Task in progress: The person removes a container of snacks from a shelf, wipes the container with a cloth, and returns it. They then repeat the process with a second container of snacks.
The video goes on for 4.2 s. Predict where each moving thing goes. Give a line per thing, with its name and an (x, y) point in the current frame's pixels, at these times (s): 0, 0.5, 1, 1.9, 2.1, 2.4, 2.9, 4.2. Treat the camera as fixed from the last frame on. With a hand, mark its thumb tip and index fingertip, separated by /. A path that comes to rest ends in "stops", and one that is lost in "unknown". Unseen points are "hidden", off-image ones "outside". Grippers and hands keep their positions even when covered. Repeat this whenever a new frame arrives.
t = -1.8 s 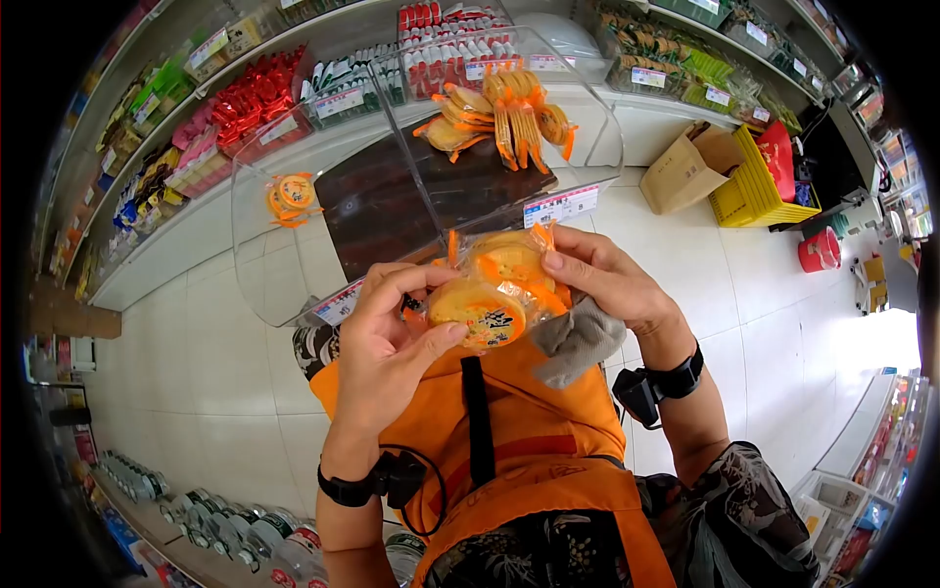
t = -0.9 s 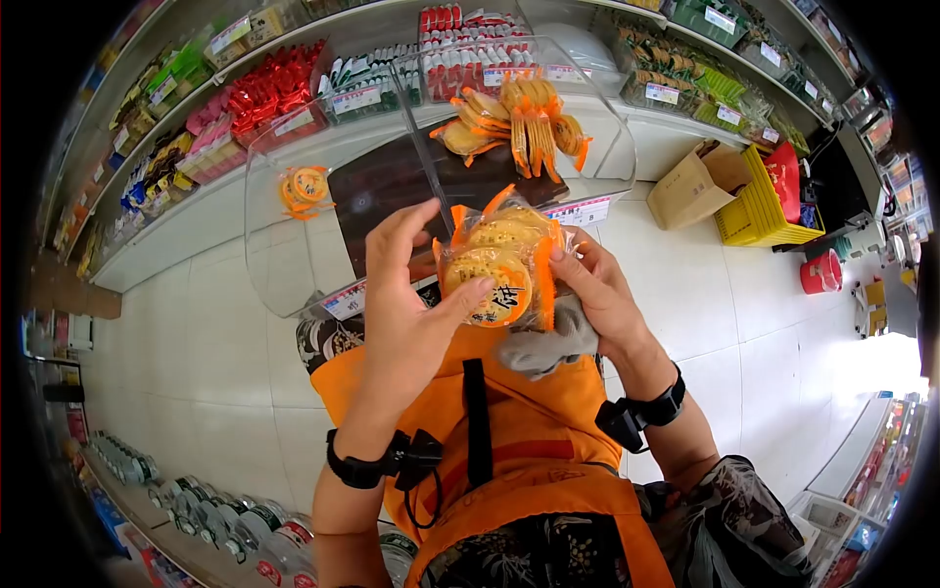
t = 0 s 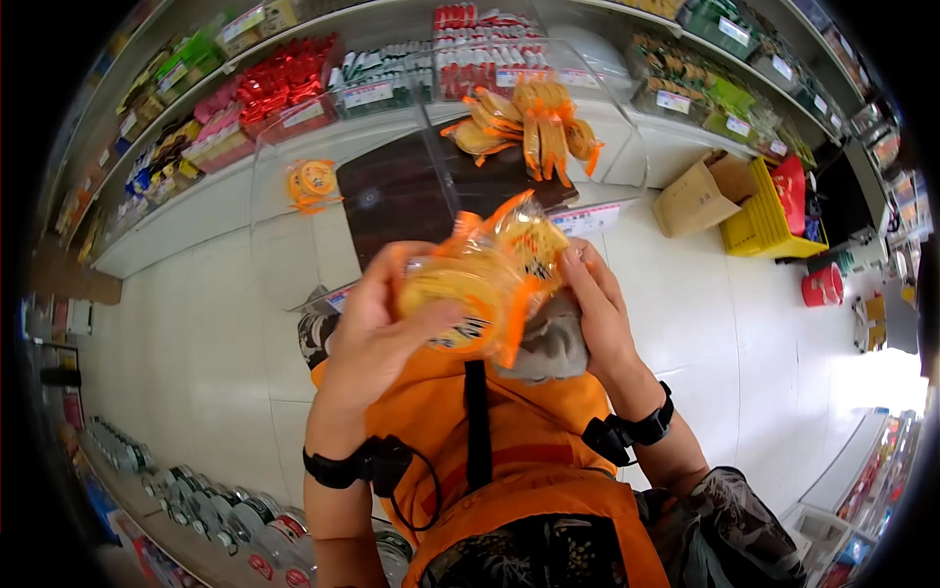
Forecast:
gray cloth: (548, 347) (543, 366) (556, 371) (497, 332) (486, 325) (484, 319) (485, 328) (590, 194)
bunch of orange cracker packets: (482, 284) (479, 283) (495, 303) (329, 138) (353, 155) (348, 163) (346, 152) (330, 167)
bunch of orange cracker packets: (545, 144) (545, 144) (545, 144) (545, 144) (545, 144) (545, 144) (545, 144) (535, 114)
left hand: (454, 301)/(439, 254) (493, 313)/(449, 222) (507, 338)/(504, 218) (350, 126)/(336, 136) (363, 141)/(331, 144) (358, 144)/(322, 130) (355, 187)/(363, 182) (379, 223)/(381, 191)
right hand: (569, 254)/(546, 250) (547, 258)/(517, 247) (535, 279)/(520, 254) (427, 270)/(431, 229) (441, 261)/(440, 242) (444, 256)/(441, 243) (443, 262)/(440, 241) (550, 122)/(558, 94)

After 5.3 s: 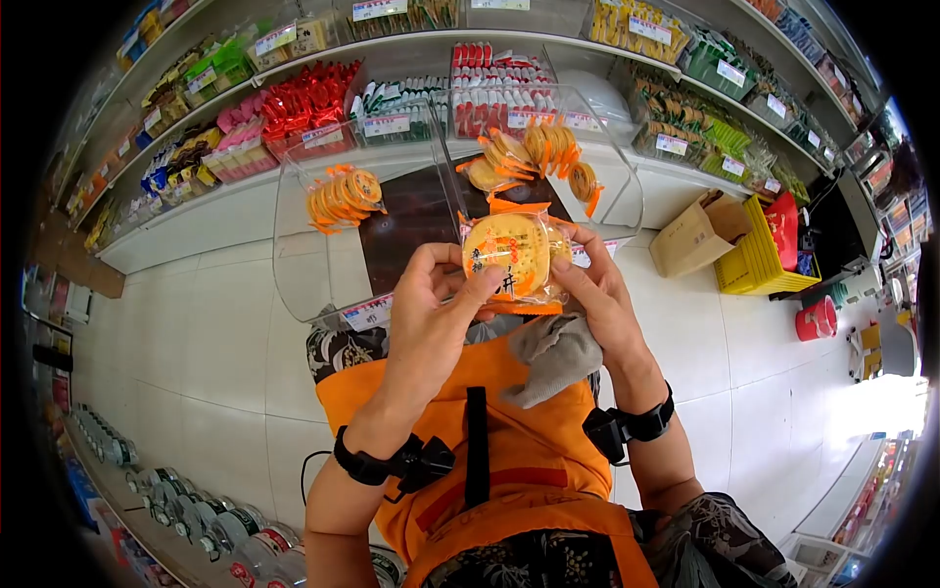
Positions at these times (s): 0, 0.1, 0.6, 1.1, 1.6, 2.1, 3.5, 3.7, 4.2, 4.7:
gray cloth: (554, 354) (554, 351) (551, 347) (566, 366) (549, 358) (550, 351) (605, 312) (639, 265) (600, 196) (525, 213)
bunch of orange cracker packets: (511, 257) (503, 251) (511, 265) (501, 275) (509, 282) (471, 259) (377, 180) (391, 183) (377, 175) (379, 171)
left hand: (492, 264)/(477, 257) (459, 255)/(458, 248) (468, 271)/(471, 259) (467, 277)/(474, 263) (476, 285)/(478, 263) (395, 261)/(422, 241) (401, 159)/(365, 157) (408, 169)/(387, 147) (385, 209)/(408, 188) (394, 222)/(412, 186)
right hand: (557, 261)/(559, 233) (561, 258)/(563, 231) (551, 261)/(549, 243) (563, 277)/(540, 262) (565, 266)/(550, 250) (571, 263)/(551, 253) (591, 249)/(586, 226) (628, 198)/(622, 181) (528, 150)/(535, 119) (478, 195)/(497, 144)

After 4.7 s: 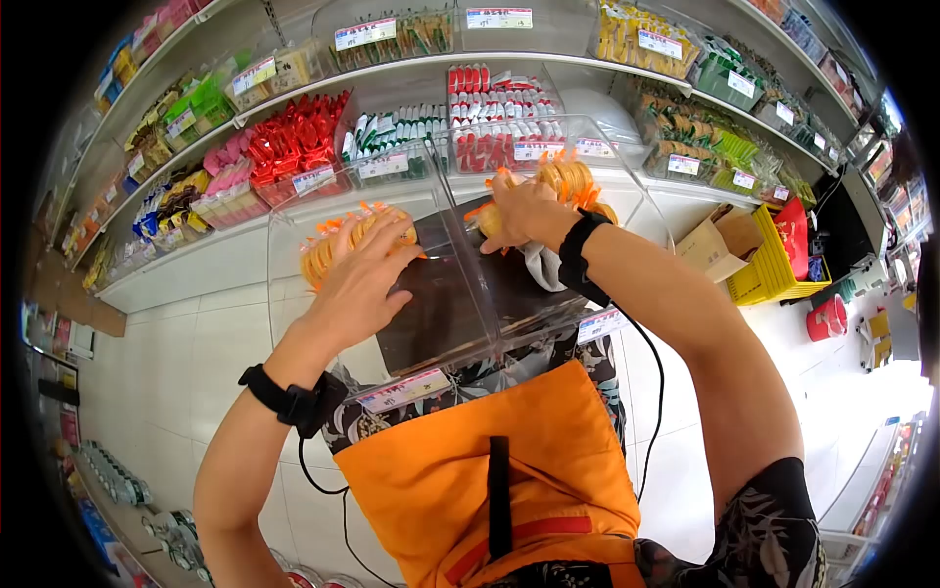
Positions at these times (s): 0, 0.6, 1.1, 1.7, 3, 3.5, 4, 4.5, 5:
gray cloth: (543, 265) (573, 247) (626, 455) (615, 455) (584, 454) (533, 464) (529, 440) hidden hidden
bunch of orange cracker packets: (495, 212) (517, 203) (565, 338) (550, 359) (534, 358) (416, 316) (402, 198) (401, 205) (401, 214)
left hand: (402, 296)/(419, 254) (407, 317)/(415, 277) (544, 375)/(534, 345) (471, 399)/(502, 380) (501, 412)/(520, 378) (411, 348)/(412, 307) (412, 198)/(382, 193) (429, 214)/(400, 199) (425, 204)/(403, 194)
right hand: (491, 249)/(507, 187) (537, 212)/(530, 164) (606, 388)/(608, 272) (632, 361)/(607, 328) (624, 351)/(586, 336) (516, 374)/(505, 316) (466, 382)/(470, 359) stops

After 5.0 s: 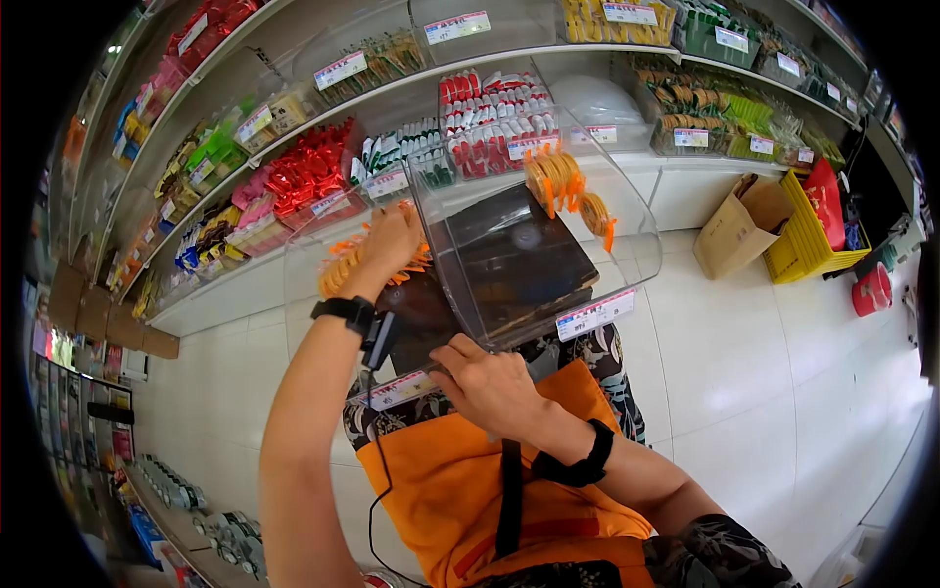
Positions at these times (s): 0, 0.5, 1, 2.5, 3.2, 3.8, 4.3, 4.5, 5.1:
gray cloth: hidden hidden (562, 348) (568, 264) (536, 250) (569, 284) (528, 463) (534, 470) (528, 474)
bunch of orange cracker packets: (555, 179) (555, 179) (555, 179) (430, 319) (436, 317) (433, 325) (501, 327) (486, 333) (487, 356)
left hand: (416, 219)/(398, 211) (407, 249)/(428, 223) (413, 277)/(412, 230) (363, 363)/(363, 336) (367, 351)/(363, 325) (366, 368)/(369, 339) (382, 406)/(408, 369) (371, 408)/(395, 376) (405, 405)/(429, 366)
right hand: (440, 375)/(444, 358) (442, 376)/(445, 358) (527, 267)/(539, 228) (502, 214)/(522, 187) (489, 218)/(515, 177) (517, 227)/(514, 195) (477, 385)/(485, 324) (497, 359)/(491, 336) (488, 351)/(470, 358)

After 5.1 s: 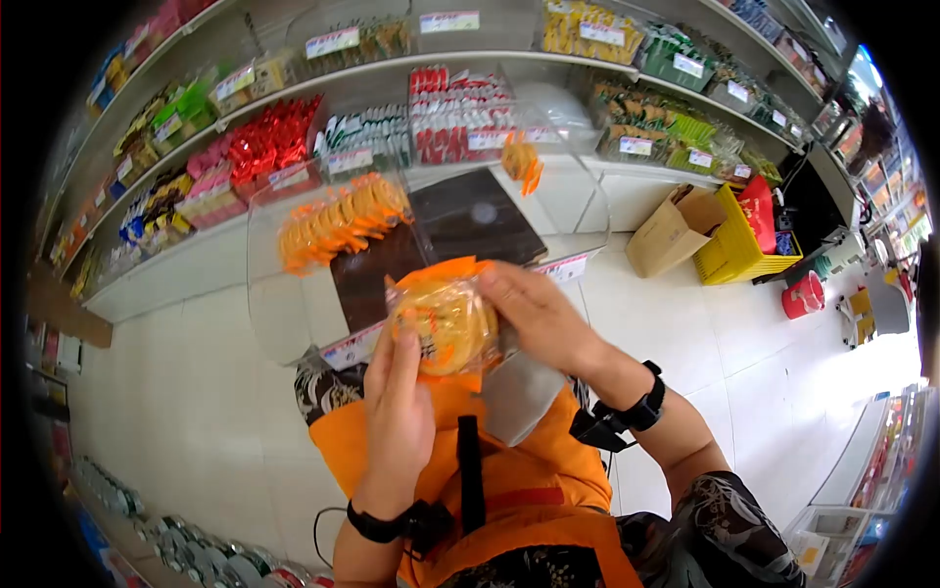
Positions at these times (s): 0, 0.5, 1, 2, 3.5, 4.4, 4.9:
gray cloth: (520, 397) (510, 234) (520, 211) (490, 381) (482, 400) (482, 390) (480, 383)
bunch of orange cracker packets: (445, 320) (349, 315) (331, 313) (392, 312) (391, 331) (324, 279) (332, 281)
orange cracker packet: (521, 162) (510, 153) (502, 148) (437, 266) (441, 286) hidden hidden
left hand: (400, 328)/(418, 297) (303, 328)/(331, 297) (290, 321)/(316, 300) (365, 342)/(377, 290) (360, 362)/(366, 304) (344, 281)/(290, 245) (344, 256)/(296, 235)
right hand: (485, 272)/(459, 289) (479, 162)/(499, 158) (497, 153)/(517, 155) (463, 292)/(459, 242) (481, 312)/(473, 277) (416, 331)/(412, 307) (418, 323)/(424, 312)

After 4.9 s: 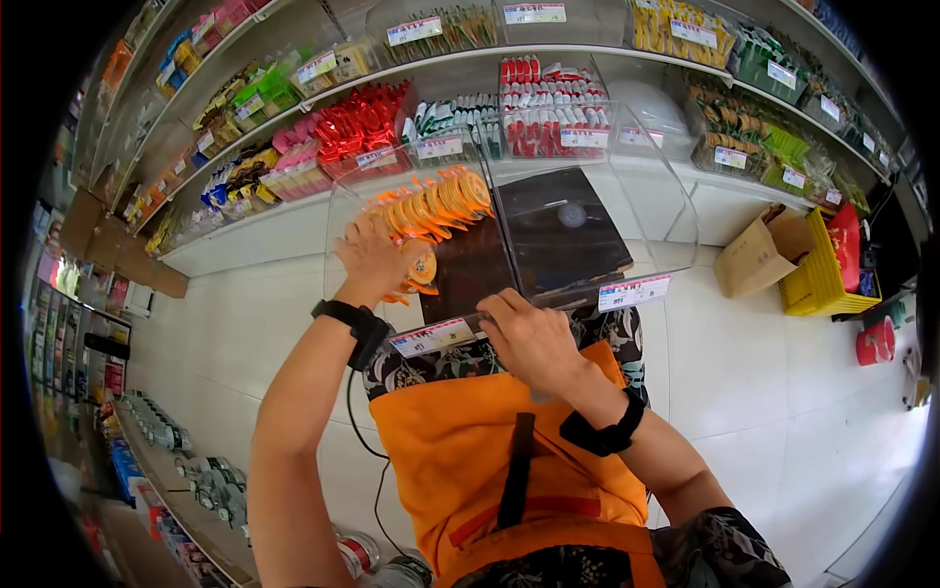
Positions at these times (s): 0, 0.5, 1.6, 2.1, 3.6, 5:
gray cloth: (540, 394) hidden (509, 393) (519, 392) (735, 473) (713, 381)
left hand: (425, 245)/(379, 220) (597, 524)/(644, 560) unknown
right hand: (488, 325)/(496, 315) (490, 324)/(487, 312) (478, 322)/(473, 310) (483, 322)/(481, 311) outside (798, 293)/(819, 226)

